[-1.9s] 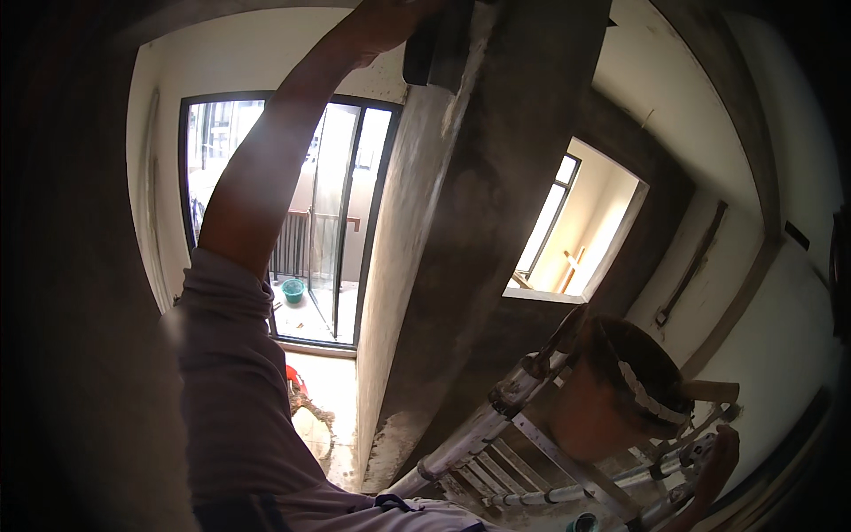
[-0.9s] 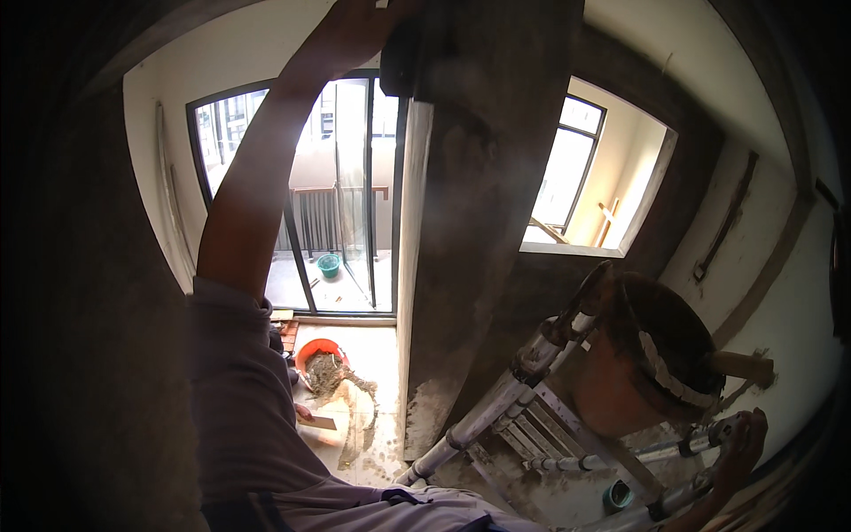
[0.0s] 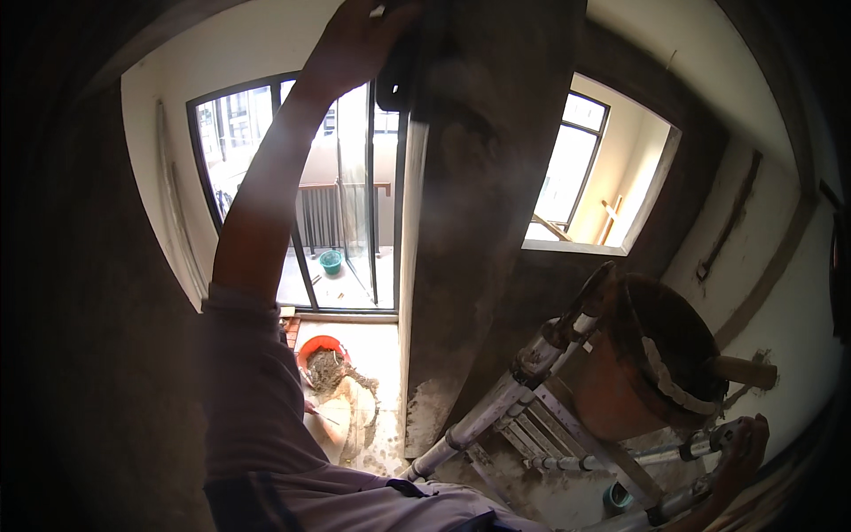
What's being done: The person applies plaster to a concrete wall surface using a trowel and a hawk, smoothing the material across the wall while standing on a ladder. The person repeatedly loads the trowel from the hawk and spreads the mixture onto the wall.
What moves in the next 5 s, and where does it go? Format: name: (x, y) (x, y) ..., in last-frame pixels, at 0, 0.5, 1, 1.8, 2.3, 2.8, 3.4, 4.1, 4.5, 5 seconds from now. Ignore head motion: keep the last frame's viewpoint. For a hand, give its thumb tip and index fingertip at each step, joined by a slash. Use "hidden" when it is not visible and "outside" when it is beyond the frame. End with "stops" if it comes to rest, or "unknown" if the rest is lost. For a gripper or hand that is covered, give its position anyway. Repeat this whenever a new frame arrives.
black rectangular plastering float: (403, 66) (393, 182) (422, 146) (431, 158) (397, 102) (415, 235) (445, 37) outside outside outside
left hand: (413, 17)/outside (381, 168)/(376, 144) (420, 127)/(416, 101) (415, 151)/(407, 121) (380, 90)/(379, 67) (400, 218)/(406, 188) (425, 20)/outside outside outside outside

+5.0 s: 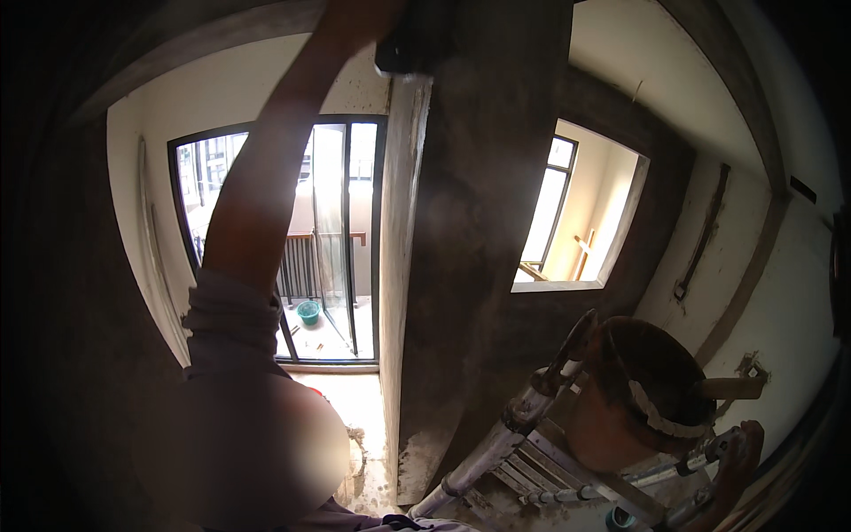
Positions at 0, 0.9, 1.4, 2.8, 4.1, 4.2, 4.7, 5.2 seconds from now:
black rectangular plastering float: (406, 40) (409, 199) (403, 97) (465, 278) (395, 212) (382, 298) (403, 119) (382, 351)
left hand: outside (390, 170)/(396, 138) (395, 49)/(396, 29) (467, 270)/(482, 227) (383, 192)/(385, 165) (377, 270)/(379, 246) (391, 54)/(396, 34) (378, 330)/(376, 301)
right hand: (740, 439)/(748, 425) (741, 437)/(749, 425) (740, 434)/(747, 422) (738, 438)/(744, 421) (741, 444)/(750, 424) (742, 441)/(754, 417) (750, 429)/(753, 417) (754, 429)/(757, 418)

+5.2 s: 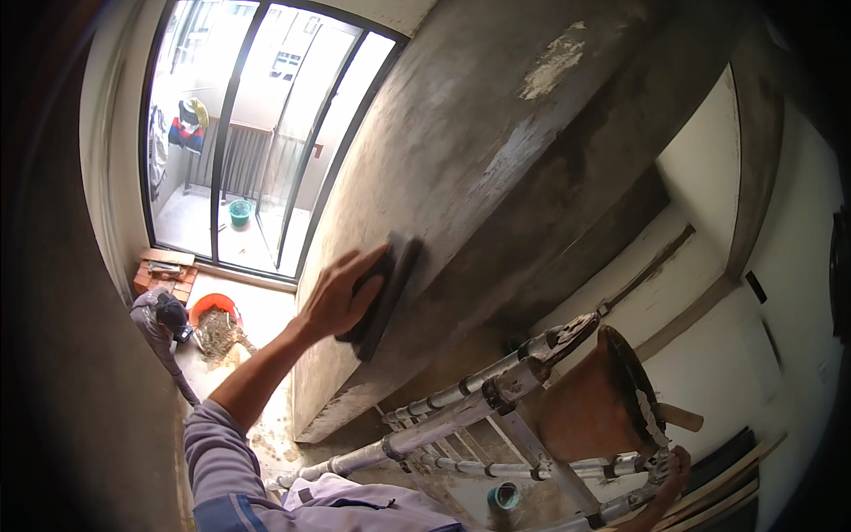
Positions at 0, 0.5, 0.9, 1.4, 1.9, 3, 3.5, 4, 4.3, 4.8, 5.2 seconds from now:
black rectangular plastering float: (386, 295) (543, 138) (383, 298) (535, 148) (474, 170) (605, 146) (482, 343) (549, 78) (509, 109) (423, 179) (516, 150)
left hand: (388, 269)/(395, 233) (552, 97)/(557, 63) (382, 277)/(391, 238) (550, 119)/(555, 79) (474, 138)/(482, 99) (634, 128)/(675, 73) (486, 329)/(517, 295) (602, 43)/(594, 4) (533, 80)/(548, 46) (422, 161)/(433, 119) (511, 127)/(526, 93)

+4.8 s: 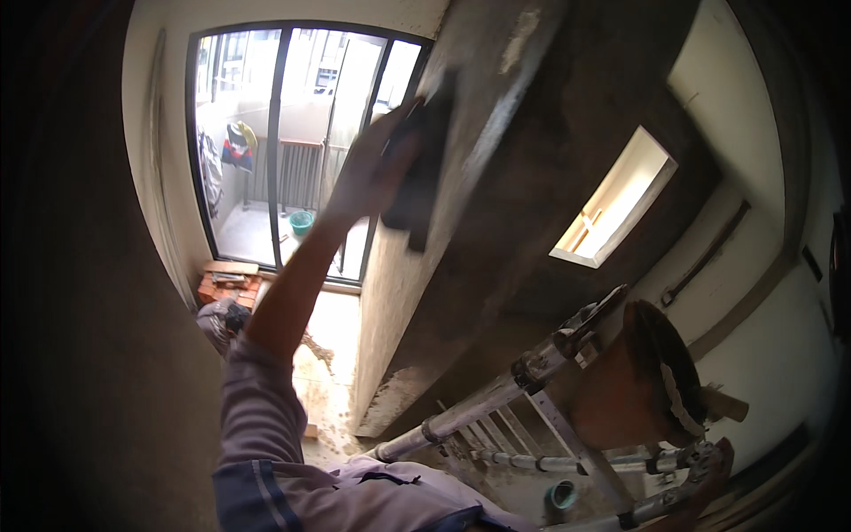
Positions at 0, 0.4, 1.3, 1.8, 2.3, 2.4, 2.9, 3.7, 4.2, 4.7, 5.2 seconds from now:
black rectangular plastering float: (423, 162) (499, 120) (465, 170) (433, 328) (604, 291) (613, 278) (641, 248) (645, 268) (637, 256) (655, 271) (660, 272)
wooden-handled steel trowel: (721, 403) (721, 403) (721, 403) (721, 403) (708, 397) (705, 396) (727, 373) (700, 380) (701, 386) (744, 307) (734, 304)
left hand: (419, 146)/(423, 107) (488, 99)/(498, 65) (449, 162)/(460, 125) (400, 340)/(420, 301) (590, 274)/(609, 268) (605, 256)/(625, 252) (625, 224)/(649, 226) (648, 287)/(625, 242) (626, 268)/(627, 244) (634, 246)/(648, 252) (636, 260)/(651, 252)
right hand: (713, 460)/(722, 442) (714, 462)/(724, 445) (715, 463)/(725, 448) (732, 455)/(737, 444) (721, 410)/(726, 394) (711, 415)/(720, 402) (749, 405)/(760, 375) (717, 403)/(722, 375) (730, 409)/(726, 393) (769, 357)/(776, 329) (733, 381)/(747, 353)

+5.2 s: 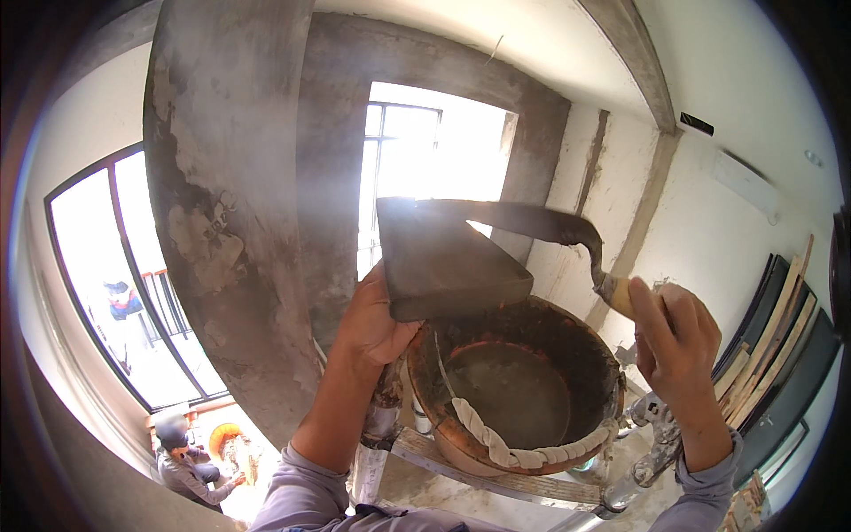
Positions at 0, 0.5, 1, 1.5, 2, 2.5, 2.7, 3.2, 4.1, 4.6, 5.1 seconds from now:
black rectangular plastering float: (445, 259) (441, 259) (194, 350) (135, 122) (175, 98) (187, 301) (161, 206) (176, 254) (208, 366) (152, 159) (188, 331)
wooden-handled steel trowel: (574, 237) (637, 312) (638, 362) stops
left hand: (401, 266)/(420, 243) (390, 257)/(418, 228) (152, 362)/(146, 299) (115, 117)/(130, 80) (158, 78)/(169, 46) (170, 277)/(172, 235) (145, 192)/(147, 158) (163, 241)/(158, 190) (189, 334)/(186, 299) (126, 131)/(133, 94) (173, 313)/(167, 279)
right hand: (643, 322)/(638, 284) (699, 379)/(698, 344) (672, 341)/(669, 296) (711, 383)/(704, 358) (679, 377)/(690, 358) (679, 390)/(686, 368) stops

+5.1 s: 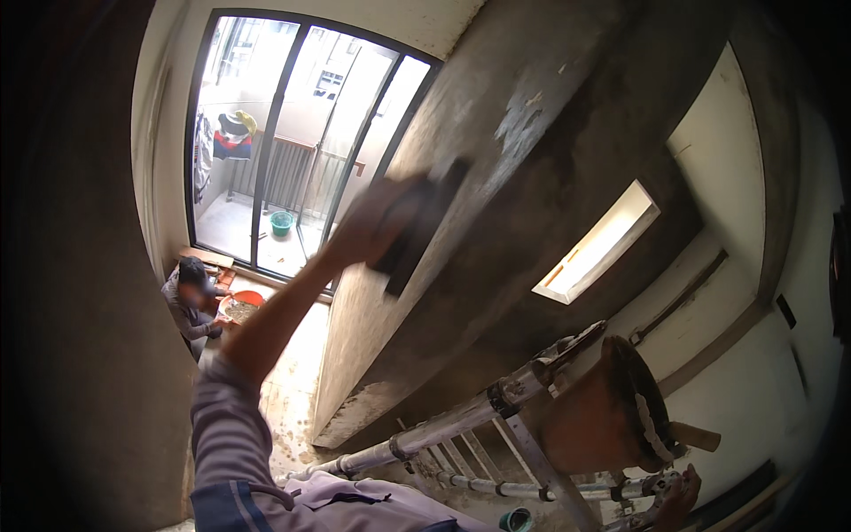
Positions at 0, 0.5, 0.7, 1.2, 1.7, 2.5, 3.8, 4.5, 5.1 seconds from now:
black rectangular plastering float: (420, 226) (547, 86) (475, 212) (536, 67) (406, 259) (445, 251) (526, 85) (395, 286) (525, 165)
left hand: (419, 202)/(431, 172) (551, 51)/(555, 32) (468, 193)/(483, 155) (533, 40)/(538, 22) (407, 237)/(418, 207) (443, 246)/(459, 208) (535, 49)/(534, 26) (386, 276)/(393, 239) (518, 198)/(540, 138)

